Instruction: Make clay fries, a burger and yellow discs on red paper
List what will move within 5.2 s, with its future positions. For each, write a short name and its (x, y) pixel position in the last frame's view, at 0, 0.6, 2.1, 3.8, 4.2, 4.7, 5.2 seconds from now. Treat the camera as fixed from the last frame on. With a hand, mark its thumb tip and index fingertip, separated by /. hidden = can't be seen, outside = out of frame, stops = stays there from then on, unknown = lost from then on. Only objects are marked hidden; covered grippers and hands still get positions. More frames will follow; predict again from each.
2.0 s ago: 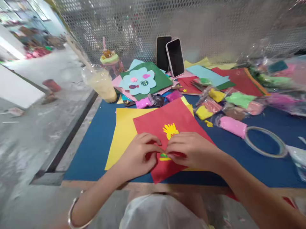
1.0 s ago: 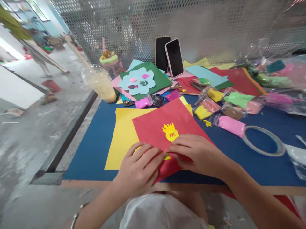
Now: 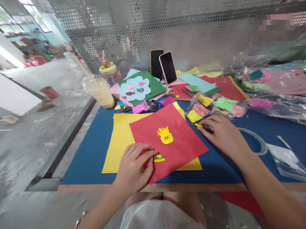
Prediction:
small yellow clay piece (burger top bun): (198, 126) (174, 152) (164, 146) hidden (159, 124) (156, 136) (155, 132)
left hand: (150, 157)/(159, 154) (170, 151)/(172, 150) (162, 148)/(163, 143) (179, 136)/(176, 93) (162, 128)/(163, 122) (159, 133)/(162, 129) (155, 132)/(160, 127)
right hand: (201, 128)/(200, 127) (174, 156)/(171, 150) (165, 148)/(166, 145) (163, 106)/(147, 104) (170, 108)/(150, 110) (154, 134)/(150, 136) (157, 126)/(147, 131)

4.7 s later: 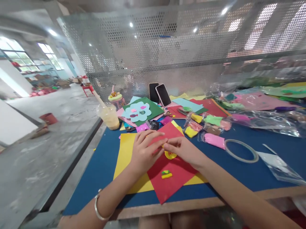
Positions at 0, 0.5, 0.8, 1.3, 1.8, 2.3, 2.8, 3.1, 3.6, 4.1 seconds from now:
left hand: (165, 146)/(167, 142) (162, 145)/(166, 140) (160, 144)/(165, 137) (161, 144)/(164, 139) (161, 145)/(165, 138) (162, 144)/(163, 141) (162, 143)/(162, 147) (161, 142)/(162, 147) (161, 146)/(163, 142) (162, 148)/(165, 143)
right hand: (161, 145)/(158, 149) (163, 138)/(154, 145) (161, 141)/(152, 144) (162, 140)/(155, 145) (164, 144)/(160, 140) (166, 145)/(164, 142) (163, 144)/(162, 144) (162, 145)/(162, 143) (164, 144)/(160, 143) (162, 149)/(159, 150)

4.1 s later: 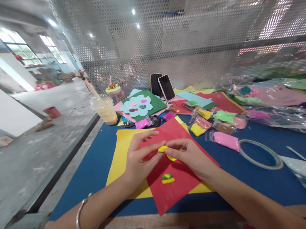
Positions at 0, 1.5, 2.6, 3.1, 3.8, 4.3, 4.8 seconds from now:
small yellow clay piece (burger top bun): (163, 149) (166, 155) (167, 156) (166, 158) (166, 154) (166, 159) (165, 160)
left hand: (163, 149)/(167, 143) (166, 152)/(166, 155) (166, 161)/(165, 156) (166, 156)/(165, 159) (166, 156)/(163, 158) (166, 161)/(172, 156) (168, 163)/(170, 157)
right hand: (162, 151)/(159, 151) (169, 159)/(167, 155) (173, 157)/(171, 156) (169, 162)/(167, 156) (166, 157)/(166, 158) (167, 165)/(168, 164) (170, 163)/(167, 160)

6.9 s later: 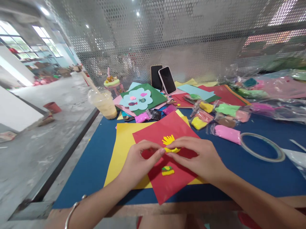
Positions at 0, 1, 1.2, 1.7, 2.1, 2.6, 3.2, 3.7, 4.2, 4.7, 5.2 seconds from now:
small yellow clay piece (burger top bun): (168, 150) (166, 162) (167, 164) stops
left hand: (165, 150)/(164, 155) (162, 164)/(165, 164) (162, 165)/(166, 164) (163, 173)/(164, 173) (162, 176)/(167, 169) (163, 175)/(167, 169) (168, 179)/(164, 169) (158, 167)/(168, 165) (157, 170)/(162, 171) (159, 164)/(161, 167) (160, 164)/(162, 166)
right hand: (170, 152)/(168, 151) (173, 161)/(168, 165) (183, 168)/(169, 168) (173, 172)/(169, 167) (172, 169)/(167, 167) (175, 169)/(168, 169) (171, 168)/(168, 167) (175, 173)/(169, 166) (174, 171)/(168, 169) (175, 171)/(172, 169) (174, 171)/(171, 167)

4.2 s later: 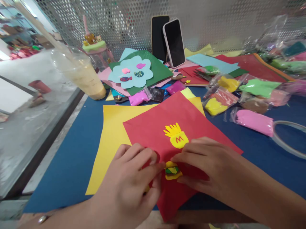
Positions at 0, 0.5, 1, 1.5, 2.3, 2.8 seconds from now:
left hand: (156, 171)/(164, 172) (159, 163)/(161, 165) (161, 163)/(163, 165) (162, 165)/(166, 166) (159, 171)/(171, 168) (160, 180)/(174, 170)
right hand: (179, 170)/(172, 168) (179, 169)/(176, 167) (179, 170)/(175, 165) (176, 172)/(175, 166) (175, 169)/(175, 169) (180, 168)/(177, 164)

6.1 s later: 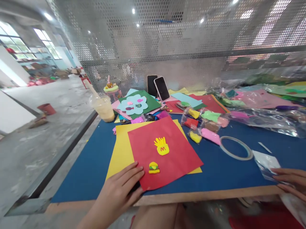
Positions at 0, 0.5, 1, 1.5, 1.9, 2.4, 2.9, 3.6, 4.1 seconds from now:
clear plastic bag of white clay: hidden hidden (160, 123) (163, 125) (167, 126) (166, 128) (166, 130) (167, 127) (168, 126)
left hand: (143, 187)/(145, 174) (171, 171)/(173, 167) (169, 130)/(166, 128) (155, 126)/(156, 125) (158, 127)/(161, 126) (160, 130)/(163, 129) (162, 131)/(161, 133) (151, 116)/(150, 120) (147, 116)/(148, 118)

